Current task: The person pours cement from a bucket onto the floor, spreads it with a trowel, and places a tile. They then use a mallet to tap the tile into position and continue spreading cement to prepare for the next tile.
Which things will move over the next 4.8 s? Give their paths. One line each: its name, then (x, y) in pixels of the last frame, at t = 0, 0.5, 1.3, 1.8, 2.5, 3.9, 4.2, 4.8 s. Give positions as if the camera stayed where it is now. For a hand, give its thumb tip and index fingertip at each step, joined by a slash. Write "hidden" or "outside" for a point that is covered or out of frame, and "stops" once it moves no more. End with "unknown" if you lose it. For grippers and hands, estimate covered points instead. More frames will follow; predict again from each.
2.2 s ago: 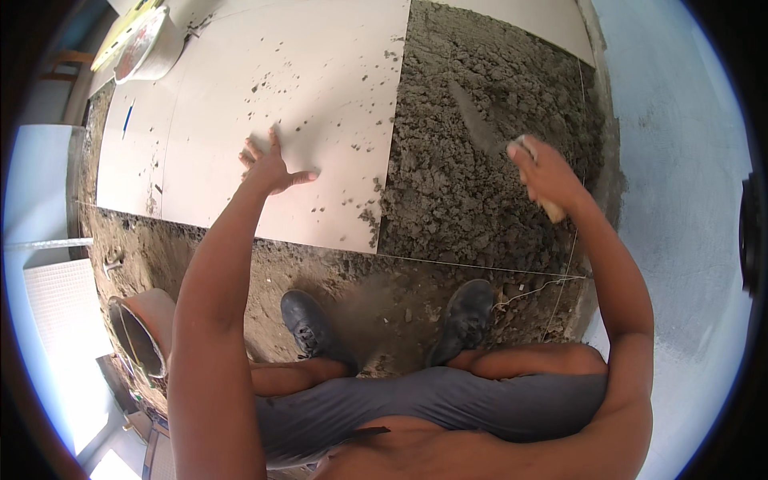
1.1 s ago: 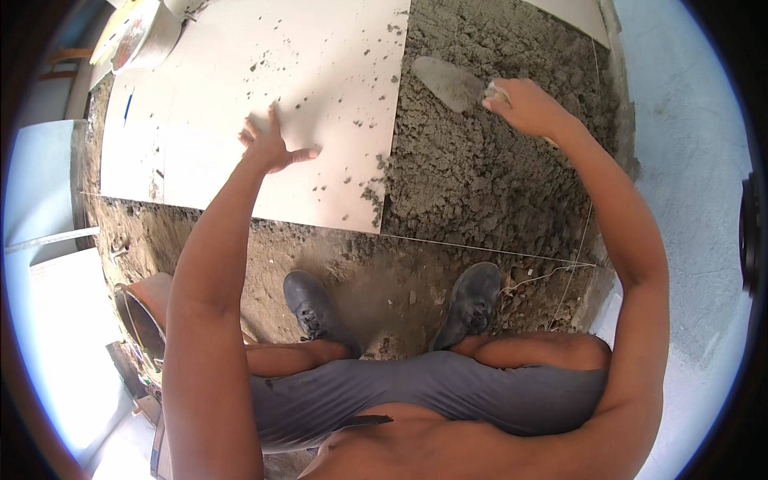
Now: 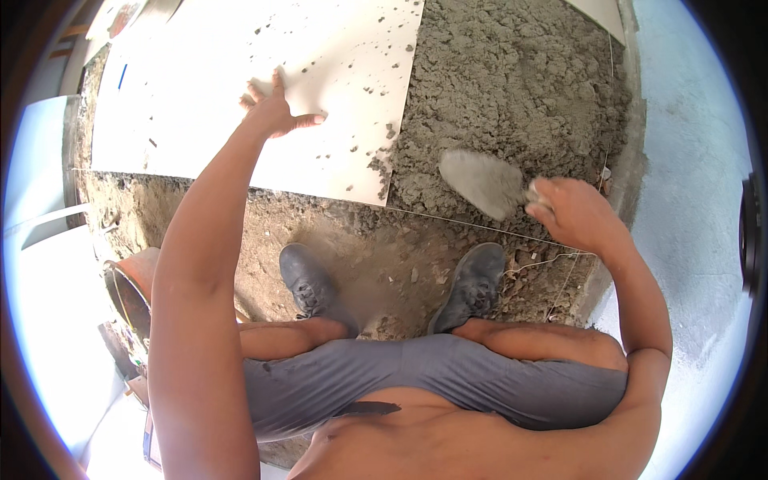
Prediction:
steel trowel with wooden handle: (504, 192) (447, 189) (454, 227) (525, 221) (610, 148) (647, 92) (645, 78) (588, 105)
left hand: (325, 125)/(278, 71) (325, 124)/(277, 69) (316, 122)/(273, 69) (301, 124)/(271, 69) (293, 138)/(267, 74) (299, 145)/(267, 76) unknown
right hand: (528, 207)/(540, 197) (485, 206)/(494, 193) (494, 249)/(492, 242) (540, 242)/(542, 237) (619, 184)/(624, 184) (641, 113)/(641, 114) (634, 100)/(641, 99) (589, 128)/(591, 135)

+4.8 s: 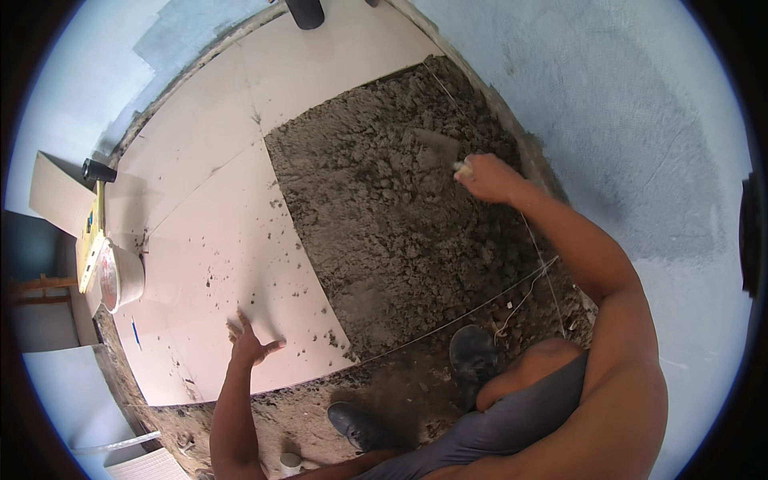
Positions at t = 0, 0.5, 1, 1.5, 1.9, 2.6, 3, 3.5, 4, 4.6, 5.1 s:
steel trowel with wooden handle: (446, 156) (438, 163) (456, 53) (450, 76) (453, 66) (447, 61) (422, 64) (397, 92) (354, 95) (442, 74) (368, 164)
right hand: (460, 176)/(471, 174) (464, 163)/(472, 174) (472, 79)/(474, 73) (470, 93)/(470, 94) (465, 71)/(470, 79) (458, 89)/(457, 79) (436, 96)/(435, 81) (421, 104)/(422, 106) (367, 100)/(372, 108) (441, 86)/(450, 91) (380, 158)/(388, 164)

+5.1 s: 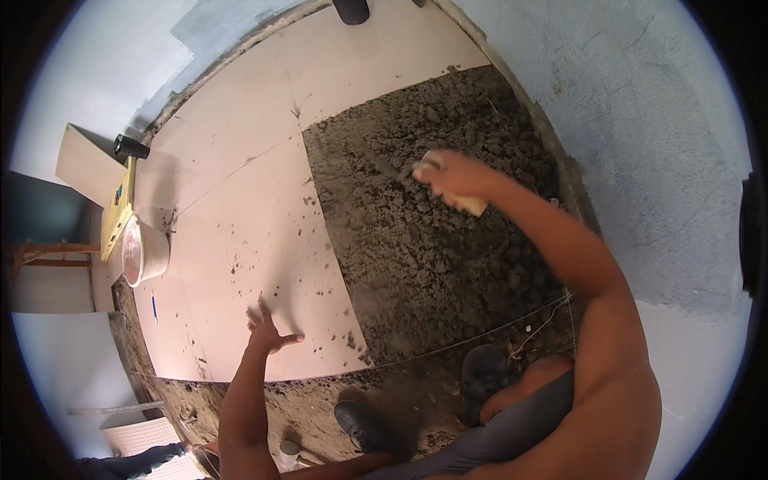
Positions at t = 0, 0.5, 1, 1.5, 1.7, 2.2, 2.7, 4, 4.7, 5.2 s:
steel trowel with wooden handle: (408, 172) (483, 139) (465, 164) (478, 142) (502, 144) (462, 116) (508, 111) (507, 179) (539, 171) (518, 170)
left hand: (303, 341)/(255, 300) (305, 341)/(256, 299) (305, 342)/(253, 300) (302, 342)/(256, 299) (303, 342)/(255, 299) (303, 343)/(253, 300) (301, 343)/(252, 300) (291, 340)/(256, 302) (287, 442)/(276, 410) (314, 466)/(301, 436)
right hand: (421, 168)/(428, 173) (486, 146)/(491, 153) (477, 174)/(486, 178) (487, 151)/(493, 156) (506, 150)/(508, 157) (465, 121)/(473, 126) (505, 116)/(499, 130) (523, 185)/(522, 199) (545, 189)/(551, 196) (533, 170)/(535, 185)

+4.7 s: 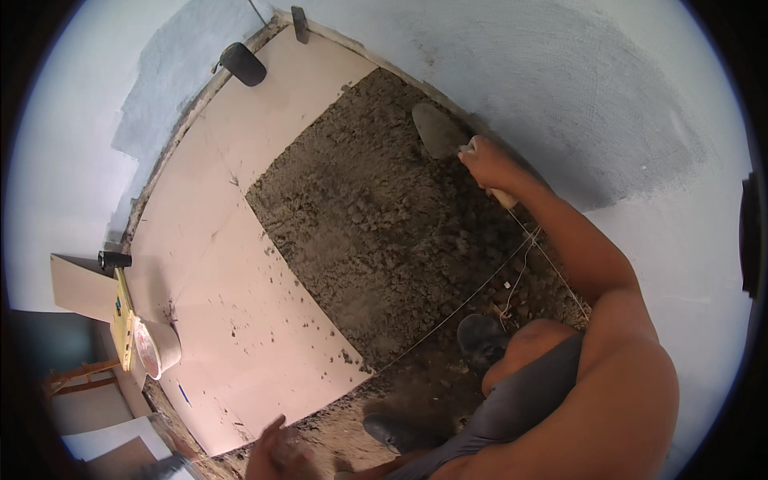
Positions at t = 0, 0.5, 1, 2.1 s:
steel trowel with wooden handle: (450, 140) (428, 149) (334, 184) (453, 301)
left hand: (307, 456)/(291, 431) (339, 474)/(321, 450) (344, 476)/(320, 455) (402, 477)/(380, 464)
right hand: (461, 154)/(473, 157) (440, 143)/(450, 155) (373, 190)/(367, 178) (447, 291)/(453, 297)

